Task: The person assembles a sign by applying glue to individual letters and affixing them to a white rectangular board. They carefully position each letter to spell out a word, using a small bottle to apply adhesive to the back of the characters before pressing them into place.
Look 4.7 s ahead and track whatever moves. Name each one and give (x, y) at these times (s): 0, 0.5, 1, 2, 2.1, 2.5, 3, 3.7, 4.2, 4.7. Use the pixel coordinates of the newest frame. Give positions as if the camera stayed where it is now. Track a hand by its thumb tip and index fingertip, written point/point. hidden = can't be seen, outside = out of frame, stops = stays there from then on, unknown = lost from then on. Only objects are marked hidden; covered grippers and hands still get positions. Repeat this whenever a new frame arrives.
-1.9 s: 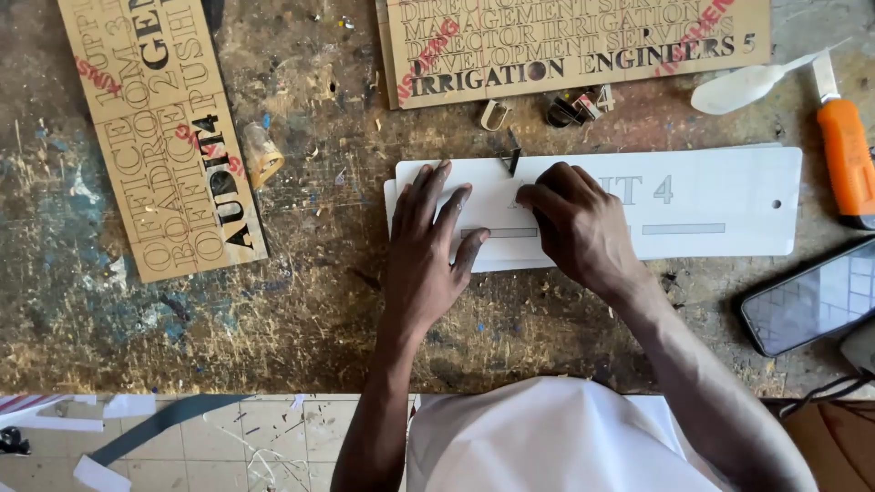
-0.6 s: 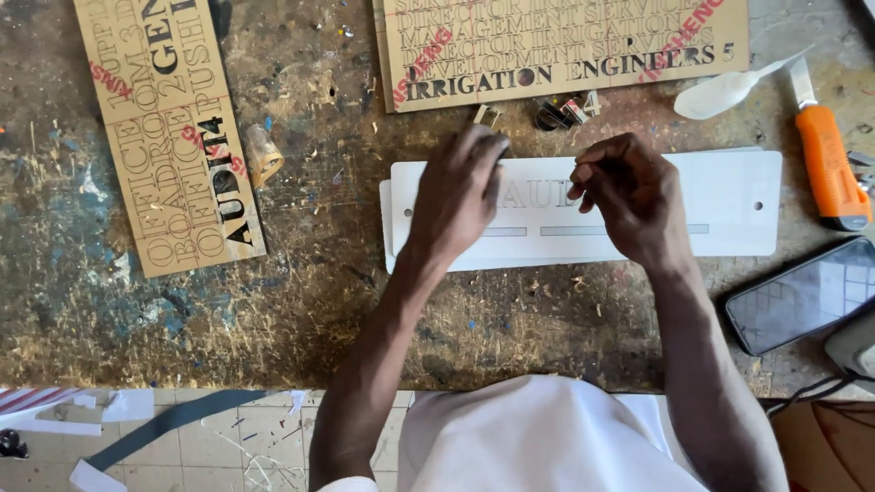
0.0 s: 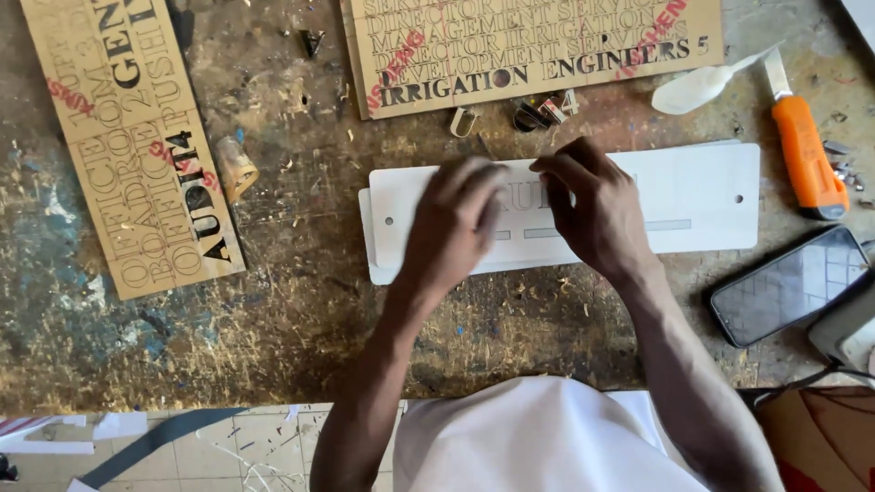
left hand: (496, 193)/(511, 169) (516, 202)/(523, 178) (565, 215)/(556, 165) (507, 159)/(515, 146) (511, 164)/(518, 150) (513, 165)/(522, 153) (579, 187)/(588, 180) (568, 171)/(569, 169) (571, 174)/(573, 170) (577, 183)/(581, 175)
right hand: (547, 173)/(532, 171) (555, 185)/(552, 185) (594, 178)/(589, 179) (565, 189)/(558, 193) (567, 193)/(560, 198) (563, 196)/(558, 192) (580, 172)/(577, 172) (595, 190)/(581, 194) (586, 190)/(580, 187) (590, 177)/(590, 180)

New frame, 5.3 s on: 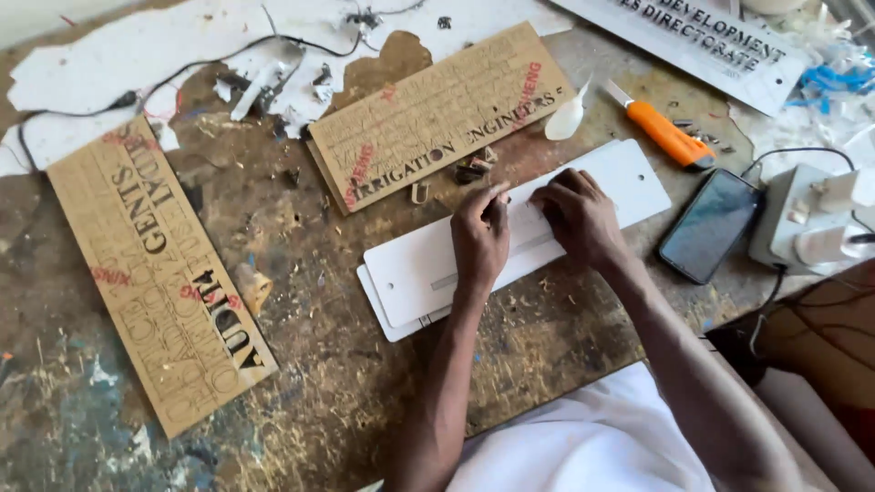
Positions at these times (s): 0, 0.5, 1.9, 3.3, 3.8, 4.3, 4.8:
left hand: (501, 196)/(508, 180) (500, 199)/(511, 185) (534, 179)/(536, 175) (570, 198)/(565, 184) (531, 177)/(533, 173) (533, 176)/(536, 170) (554, 183)/(553, 180)
right hand: (542, 202)/(535, 199) (550, 193)/(546, 195) (567, 180)/(553, 167) (563, 203)/(559, 200) (569, 193)/(562, 191) (568, 198)/(562, 201) (544, 181)/(539, 175)

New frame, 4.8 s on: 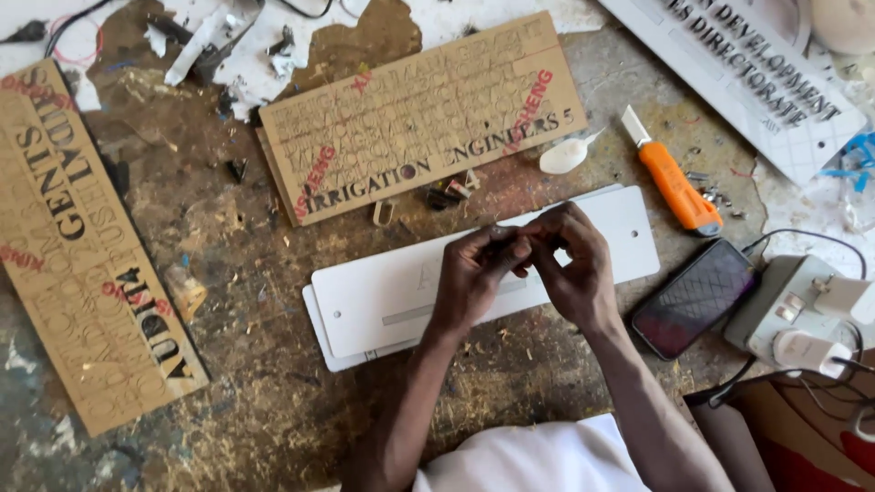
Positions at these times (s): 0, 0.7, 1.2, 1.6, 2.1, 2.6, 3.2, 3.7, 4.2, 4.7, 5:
left hand: (530, 244)/(531, 236) (367, 275)/(375, 265) (344, 272)/(353, 261) (355, 277)/(361, 264) (450, 277)/(458, 261) (467, 295)/(468, 262) (473, 282)/(482, 261) (488, 347)/(496, 340) (442, 320)/(452, 305) (415, 295)/(429, 264) (388, 271)/(403, 244)
right hand: (520, 238)/(515, 232) (499, 302)/(509, 250) (406, 334)/(410, 275) (554, 285)/(574, 247) (465, 278)/(454, 272) (470, 262)/(469, 258) (483, 272)/(485, 266) (534, 335)/(518, 337) (527, 328)/(497, 308) (523, 284)/(495, 274) (442, 326)/(435, 278)

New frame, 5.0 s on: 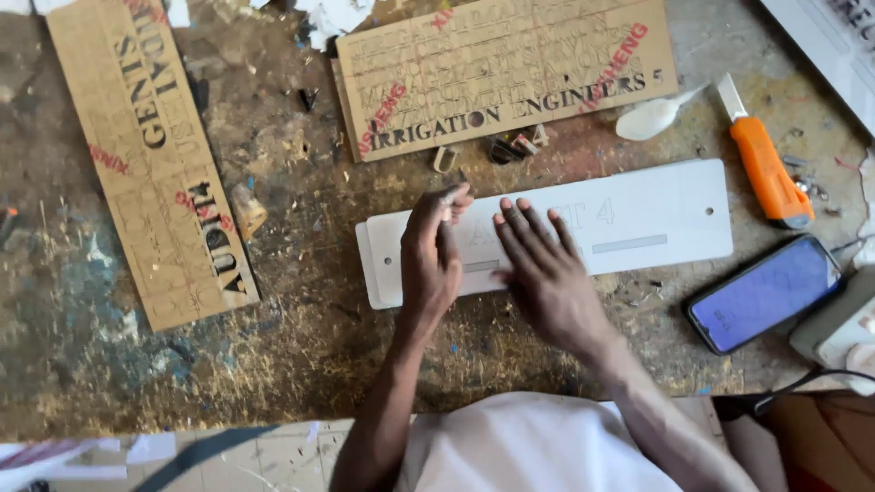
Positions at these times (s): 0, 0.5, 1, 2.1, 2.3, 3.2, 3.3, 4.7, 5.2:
cut-out letter D: (502, 150) (502, 150) (502, 150) (582, 193) (618, 176) (631, 195) (620, 205) hidden (680, 199)
cut-out letter U: (446, 159) (446, 159) (446, 159) (446, 159) (446, 159) (526, 198) (503, 195) hidden hidden
left hand: (444, 209)/(464, 183) (453, 210)/(459, 199) (499, 174)/(491, 154) (507, 215)/(510, 207) (459, 170)/(436, 149) (535, 205)/(534, 171) (508, 198)/(503, 169) (537, 157)/(518, 130) (521, 161)/(501, 142)
right hand: (491, 271)/(493, 221) (695, 220)/(738, 175) (610, 163)/(608, 162) (578, 186)/(578, 173) (623, 168)/(622, 156) (624, 210)/(626, 179) (613, 214)/(608, 191) (631, 177)/(626, 164) (574, 185)/(569, 178)

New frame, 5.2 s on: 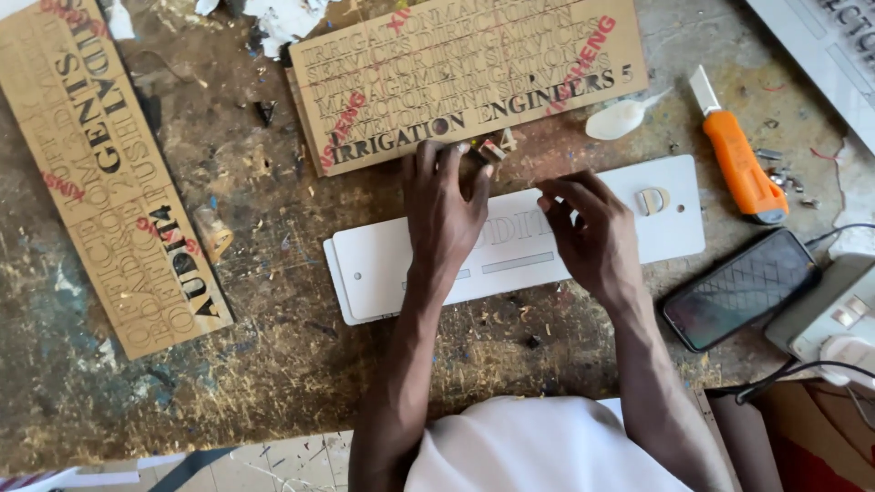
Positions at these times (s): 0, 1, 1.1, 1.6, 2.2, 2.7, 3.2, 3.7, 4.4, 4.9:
black letter I: hidden (480, 174) (480, 174) (480, 174) (480, 174) (448, 176) (415, 178) (409, 188) stops
cut-out number 4: (506, 139) (506, 139) (506, 139) (506, 139) (506, 139) (506, 139) (506, 155) (552, 173) (553, 193) hidden
cut-out letter T: (491, 152) (491, 152) (491, 152) (491, 152) (491, 152) (491, 152) (515, 163) (544, 175) (546, 194) hidden
left hand: (488, 170)/(465, 153) (387, 148)/(389, 124) (363, 133)/(364, 111) (410, 150)/(407, 134) (398, 205)/(408, 192) (491, 186)/(473, 136) (419, 191)/(404, 141) (498, 303)/(480, 210) (472, 263)/(448, 204) (280, 120)/(256, 106)
right hand: (541, 196)/(537, 188) (543, 170)/(545, 118) (560, 155)/(561, 107) (542, 195)/(525, 163) (691, 220)/(682, 205) (530, 170)/(508, 147) (505, 157)/(498, 147) (549, 180)/(545, 164) (547, 200)/(547, 180) (466, 192)/(454, 174)

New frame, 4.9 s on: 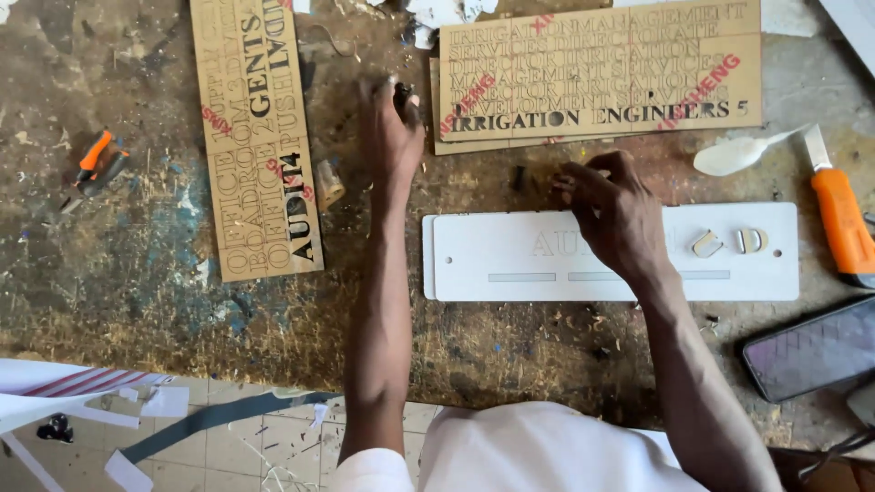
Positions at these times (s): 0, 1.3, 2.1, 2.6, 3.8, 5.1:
black letter A: (403, 98) (671, 200) (658, 249) (633, 225) (630, 221) (633, 230)
left hand: (412, 99)/(396, 83) (650, 194)/(657, 190) (686, 274)/(687, 246) (622, 203)/(628, 221) (607, 214)/(612, 209) (605, 225)/(612, 226)
right hand: (573, 191)/(565, 172) (682, 193)/(652, 197) (667, 263)/(654, 268) (625, 233)/(631, 205) (622, 240)/(632, 238) (627, 244)/(638, 246)

